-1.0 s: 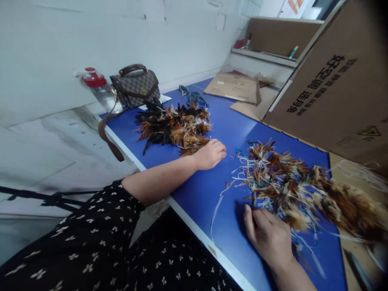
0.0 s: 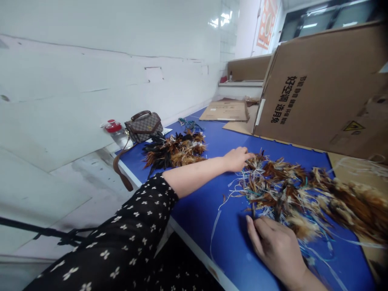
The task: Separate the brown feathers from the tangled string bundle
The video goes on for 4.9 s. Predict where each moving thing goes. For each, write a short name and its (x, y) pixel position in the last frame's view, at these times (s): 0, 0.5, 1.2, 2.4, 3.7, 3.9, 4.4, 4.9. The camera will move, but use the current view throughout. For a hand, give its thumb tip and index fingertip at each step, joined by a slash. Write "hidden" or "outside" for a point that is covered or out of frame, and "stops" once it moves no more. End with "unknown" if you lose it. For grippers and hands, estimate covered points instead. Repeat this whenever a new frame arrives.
brown feather tuft with pale quills: (255, 164) (260, 170) (259, 196) (243, 202) (235, 180) (235, 183) (246, 199) (231, 178)
tangled string and feather bundle: (278, 192) (278, 192) (281, 194) (276, 200) (271, 196) (270, 196) (268, 194) (268, 197)
left hand: (246, 163)/(254, 156) (252, 163)/(257, 166) (261, 195)/(254, 191) (251, 180)/(251, 187) (243, 172)/(242, 181) (245, 174)/(246, 186) (260, 199)/(263, 202) (240, 168)/(239, 174)
right hand: (249, 219)/(256, 237) (253, 219)/(260, 235) (266, 208)/(274, 194) (275, 203)/(273, 201) (265, 211)/(274, 217) (266, 212)/(271, 214) (262, 212)/(262, 208) (245, 226)/(254, 232)

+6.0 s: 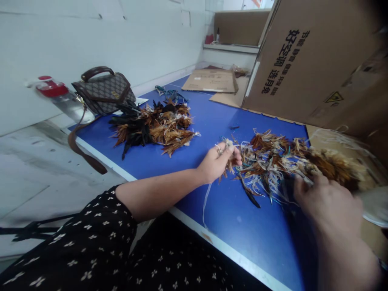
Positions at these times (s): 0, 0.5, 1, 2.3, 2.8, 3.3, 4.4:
brown feather tuft with pale quills: (227, 157) (231, 157) (244, 172) (215, 115) hidden hidden (206, 124)
small brown feather tuft: hidden hidden hidden (258, 141) (258, 138) (256, 106) (205, 149)
left hand: (238, 144)/(237, 153) (247, 157)/(240, 159) (257, 174)/(249, 178) (222, 118)/(218, 112) (254, 140)/(257, 137) (258, 116)/(258, 116) (199, 152)/(202, 151)
right hand: (293, 177)/(305, 185) (282, 174)/(281, 171) (254, 182)/(251, 182) unknown

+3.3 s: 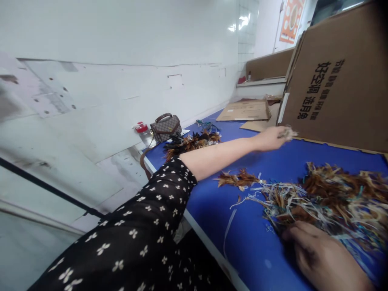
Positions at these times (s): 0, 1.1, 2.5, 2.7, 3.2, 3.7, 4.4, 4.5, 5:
small brown feather tuft: (285, 134) (231, 174) (236, 156) (236, 156) (236, 156) (236, 156) (236, 156) (236, 156) hidden
tan feather tuft: hidden hidden (316, 180) (326, 181) (302, 175) (279, 218) (276, 215) (274, 212) (238, 154)
left hand: (288, 144)/(289, 144) (225, 176)/(228, 175) (313, 170)/(298, 170) (328, 186)/(313, 181) (308, 175)/(303, 173) (294, 215)/(284, 212) (277, 213)/(276, 219) (277, 210)/(277, 215) (238, 153)/(242, 140)
right hand: (295, 239)/(284, 243) (294, 235)/(282, 237) (293, 241)/(277, 243) (295, 241)/(280, 243) (304, 230)/(291, 227) (292, 219)/(290, 225) (302, 220)/(309, 202) (293, 221)/(297, 202) (273, 237)/(263, 227)

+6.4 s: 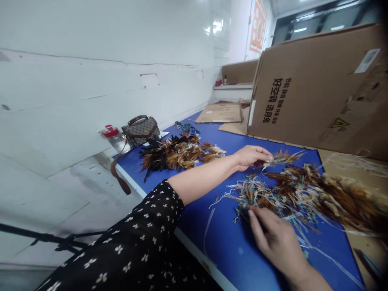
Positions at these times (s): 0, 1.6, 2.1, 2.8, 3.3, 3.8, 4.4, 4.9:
reddish-brown feather bunch: (280, 159) (214, 173) (216, 177) (231, 190) (228, 184) (224, 184) stops
left hand: (277, 161)/(270, 158) (234, 166)/(230, 174) (239, 170)/(236, 179) (251, 205)/(241, 202) (246, 195)/(240, 193) (247, 195)/(233, 200) stops

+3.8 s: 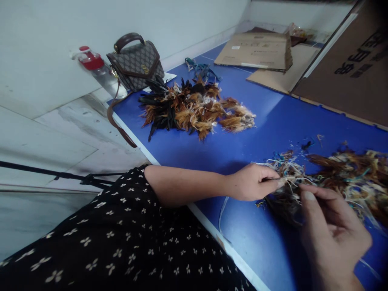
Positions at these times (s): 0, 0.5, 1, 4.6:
reddish-brown feather bunch: (279, 180) (277, 180) (275, 179) (275, 172)
left hand: (296, 192)/(267, 189) (284, 188)/(264, 187) (287, 189)/(264, 188) (286, 176)/(272, 183)
right hand: (301, 194)/(302, 188) (290, 193)/(293, 192) (304, 190)/(309, 192) (306, 195)/(311, 181)

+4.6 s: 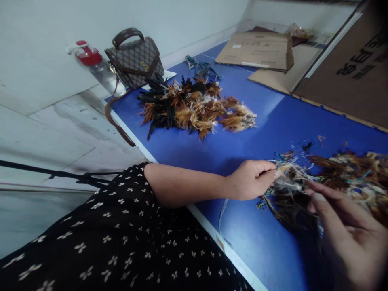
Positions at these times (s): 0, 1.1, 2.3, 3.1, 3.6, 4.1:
reddish-brown feather bunch: (277, 173) (282, 176) (281, 179) (272, 169) (269, 167) (273, 174)
left hand: (288, 177)/(274, 184) (295, 184)/(274, 190) (311, 191)/(288, 194) (286, 172)/(278, 179) (283, 168)/(275, 176) (294, 176)/(279, 184)

